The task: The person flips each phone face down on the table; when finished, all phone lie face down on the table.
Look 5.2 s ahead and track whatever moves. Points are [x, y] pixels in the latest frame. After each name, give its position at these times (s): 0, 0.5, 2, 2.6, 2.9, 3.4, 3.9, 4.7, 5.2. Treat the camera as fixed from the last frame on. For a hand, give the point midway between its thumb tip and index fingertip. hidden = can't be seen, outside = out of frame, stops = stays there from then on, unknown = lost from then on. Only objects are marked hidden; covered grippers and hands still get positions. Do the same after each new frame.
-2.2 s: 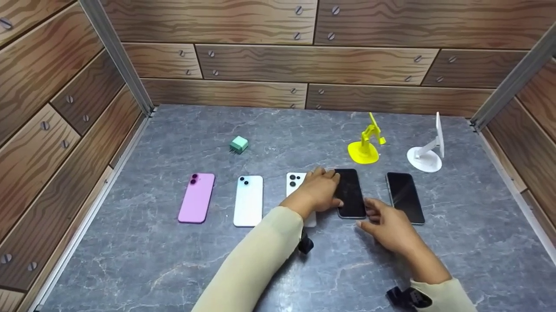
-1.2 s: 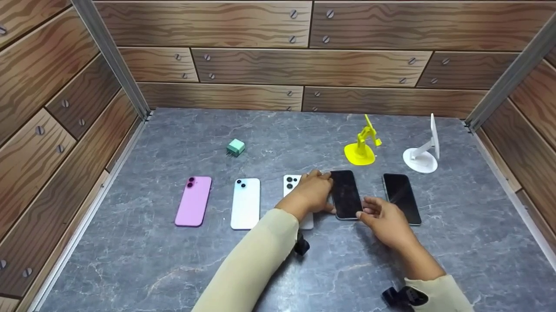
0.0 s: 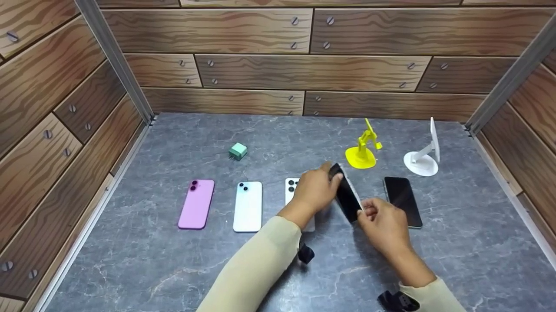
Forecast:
white smartphone: [347, 194] [342, 197] [351, 205] stops
left hand: [342, 172] [337, 177] [346, 186] [350, 201] [350, 201] [352, 207] stops
right hand: [366, 211] [357, 217] [369, 218] [369, 222] [370, 222] [369, 222] [370, 222] [417, 210] [415, 211]

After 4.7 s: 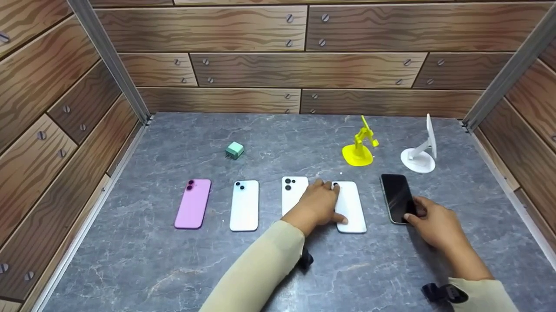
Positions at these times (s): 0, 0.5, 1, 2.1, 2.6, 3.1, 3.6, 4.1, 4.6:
mint green smartphone: [399, 198] [399, 198] [399, 198] [399, 198] [400, 195] [401, 194] [400, 202] [397, 204] [405, 209]
left hand: [349, 205] [350, 203] [378, 200] [397, 213] [398, 212] [397, 201] [397, 180] [397, 185] [398, 189]
right hand: [414, 207] [412, 208] [413, 208] [417, 209] [418, 211] [418, 212] [415, 219] [406, 224] [421, 227]

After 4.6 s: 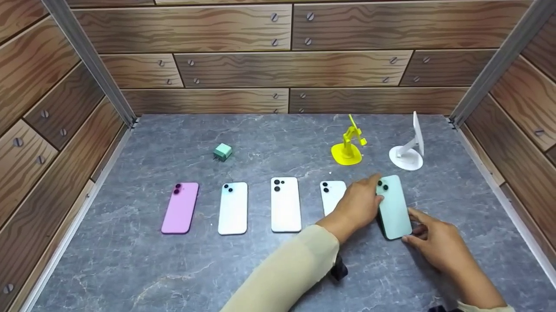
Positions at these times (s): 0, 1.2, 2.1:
left hand: [387, 188] [387, 209] [385, 223]

